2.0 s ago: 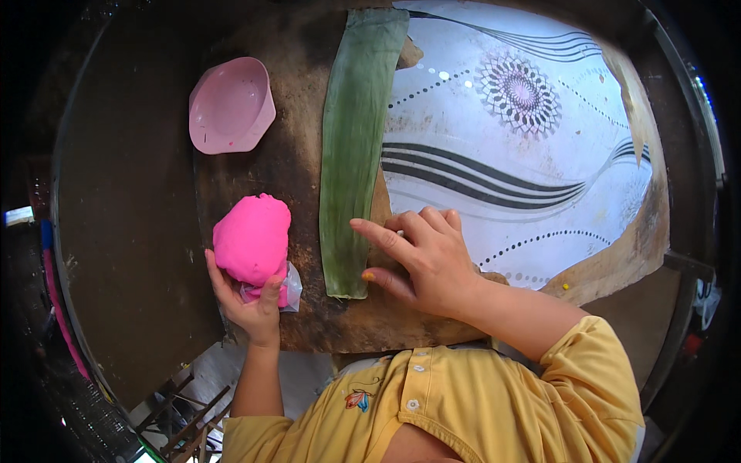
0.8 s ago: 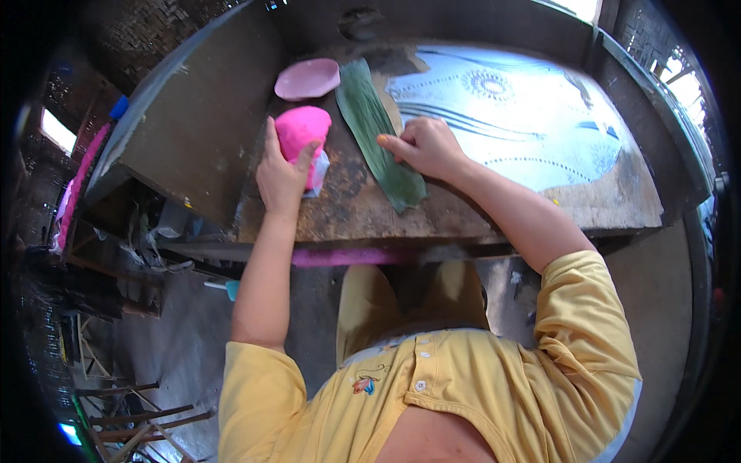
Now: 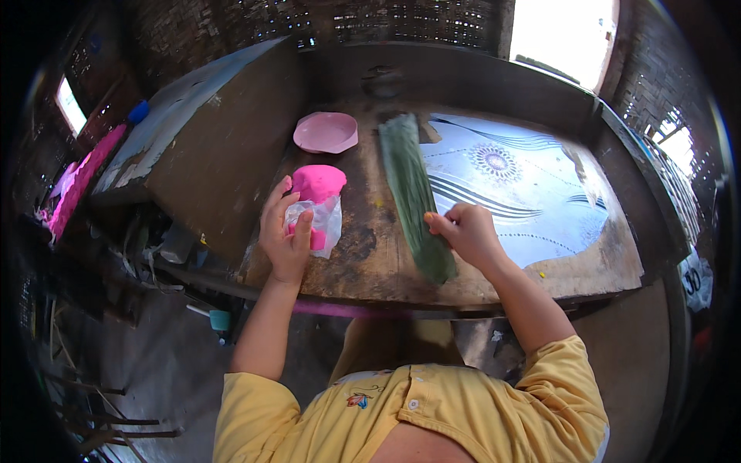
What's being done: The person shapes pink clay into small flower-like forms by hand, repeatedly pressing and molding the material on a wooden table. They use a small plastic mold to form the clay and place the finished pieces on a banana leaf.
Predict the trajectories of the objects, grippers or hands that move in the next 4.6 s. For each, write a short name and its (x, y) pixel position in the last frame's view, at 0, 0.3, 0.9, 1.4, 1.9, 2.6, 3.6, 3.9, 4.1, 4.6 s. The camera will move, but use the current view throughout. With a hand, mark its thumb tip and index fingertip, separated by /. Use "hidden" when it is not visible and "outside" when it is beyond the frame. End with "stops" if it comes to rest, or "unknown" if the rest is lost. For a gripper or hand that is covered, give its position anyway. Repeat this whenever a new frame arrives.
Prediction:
green banana leaf strip: (413, 197) (440, 218) stops
round clear plastic sheet: (322, 226) (322, 226) (322, 226) (322, 226) (322, 226) (322, 226) (384, 255) (377, 235) (395, 230) (362, 225)
small pink petal-shaped piece: (313, 238) (313, 238) (313, 238) (313, 238) (313, 238) (313, 238) (375, 255) (385, 244) (405, 266) (477, 237)
left hand: (310, 210)/(294, 195) (328, 216)/(314, 200) (357, 204)/(363, 206) (359, 215)/(365, 221) (356, 216)/(360, 223) (365, 226)/(363, 229) (342, 194)/(375, 222) (347, 186)/(370, 205) (384, 209)/(378, 197) (338, 182)/(308, 153)
right hand: (428, 222)/(440, 235) (444, 250)/(451, 254) (520, 300)/(510, 315) (517, 285)/(499, 277) (511, 288)/(497, 280) (521, 292)/(506, 285) (380, 268)/(381, 237) (395, 258)/(388, 236) (426, 262)/(418, 242) (493, 232)/(479, 209)

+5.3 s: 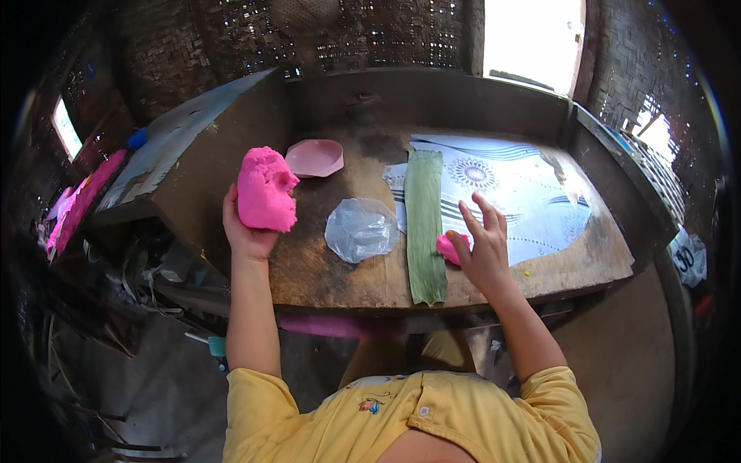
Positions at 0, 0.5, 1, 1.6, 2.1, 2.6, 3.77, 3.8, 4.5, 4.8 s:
large pink clay lump: (266, 190) (360, 227) (383, 225) (330, 237) (262, 225) stops
medium pink clay ball: hidden hidden hidden (446, 164) (464, 247) (410, 318) (443, 312) (444, 309) (344, 300) (280, 269)
left hand: (228, 183)/(263, 170) (335, 223)/(347, 201) (398, 255)/(372, 212) (352, 260)/(326, 215) (318, 225)/(281, 182) (402, 370)/(406, 248) (448, 328)/(428, 253) (428, 315)/(410, 237) (291, 281)/(337, 213) (303, 250)/(294, 230)
right hand: (448, 236)/(457, 202) (343, 229)/(363, 170) (395, 158)/(388, 172) (483, 157)/(461, 151) (506, 215)/(466, 178) (438, 274)/(418, 286) (466, 230)/(437, 253) (474, 230)/(449, 257) (351, 259)/(354, 264) (313, 206)/(300, 223)

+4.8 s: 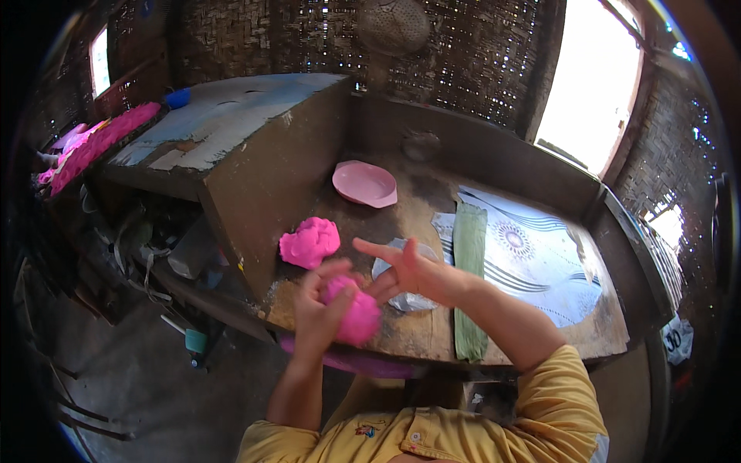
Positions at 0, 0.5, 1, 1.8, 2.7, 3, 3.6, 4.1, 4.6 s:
medium pink clay ball: (352, 310) (350, 298) (350, 297) (355, 304) (355, 304) (355, 304) (355, 304) (364, 393) (409, 349)
left hand: (359, 286)/(346, 260) (364, 292)/(357, 286) (363, 294)/(357, 286) (303, 263)/(330, 256) (270, 360)/(273, 296) (244, 359)/(253, 291) (257, 427)/(263, 318) (288, 438)/(254, 322) (398, 392)/(362, 291)
right hand: (393, 246)/(354, 253) (344, 193)/(357, 177) (350, 222)/(343, 195) (427, 173)/(384, 192) (311, 412)/(277, 292) (311, 419)/(277, 334) (321, 290)/(332, 241) (344, 427)/(342, 382) (417, 315)/(388, 321)

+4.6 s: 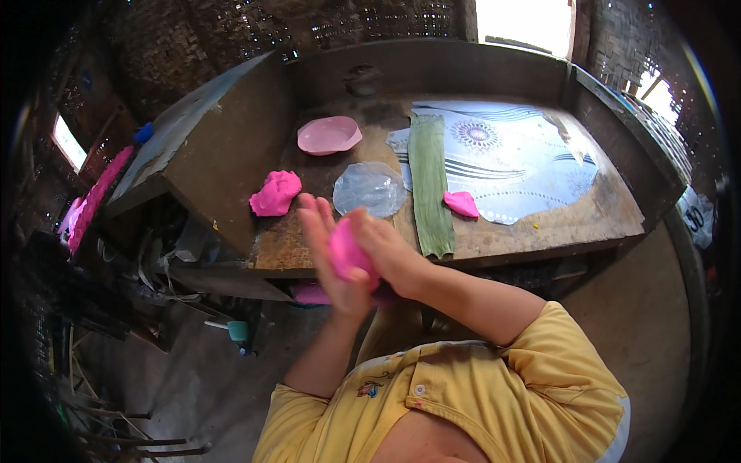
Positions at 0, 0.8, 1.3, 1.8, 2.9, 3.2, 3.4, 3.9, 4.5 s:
medium pink clay ball: (352, 252) (361, 276) (304, 241) (357, 254) (373, 253) (386, 252) (378, 271) (377, 218) (345, 226)
left hand: (323, 285)/(290, 209) (315, 303)/(312, 225) (245, 212)/(284, 227) (282, 285)/(283, 202) (316, 210)/(342, 187) (313, 283)/(338, 194) (334, 304)/(278, 214) (325, 276)/(325, 191) (300, 217)/(344, 191)
right hand: (344, 217)/(333, 233) (335, 281)/(347, 274) (371, 324)/(359, 231) (340, 265)/(333, 206) (361, 344)/(345, 329) (354, 234)/(361, 158) (357, 274)/(354, 247) (424, 180)/(367, 219) (456, 201)/(451, 191)

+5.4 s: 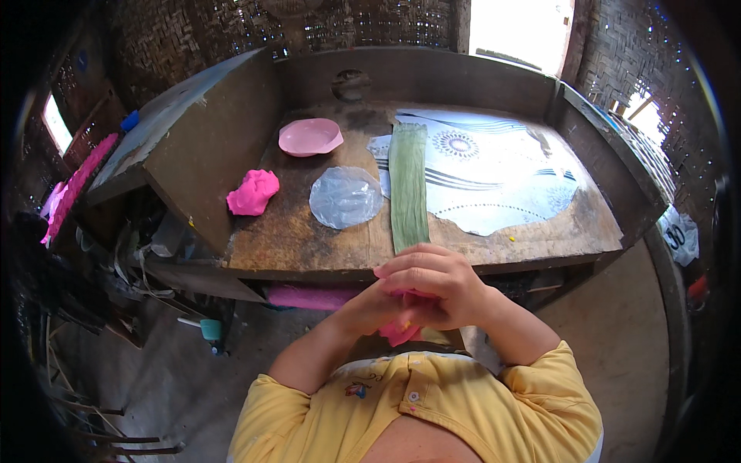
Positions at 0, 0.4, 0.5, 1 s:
small pink petal-shaped piece: (408, 301) (428, 317) (444, 313) (449, 203)
medium pink clay ball: (399, 328) (410, 349) (415, 349) (303, 205)
left hand: (427, 308)/(439, 299) (437, 345)/(447, 337) (443, 347)/(440, 342) (328, 216)/(289, 188)
right hand: (398, 314)/(391, 284) (414, 345)/(432, 309) (415, 333)/(439, 306) (541, 197)/(453, 188)

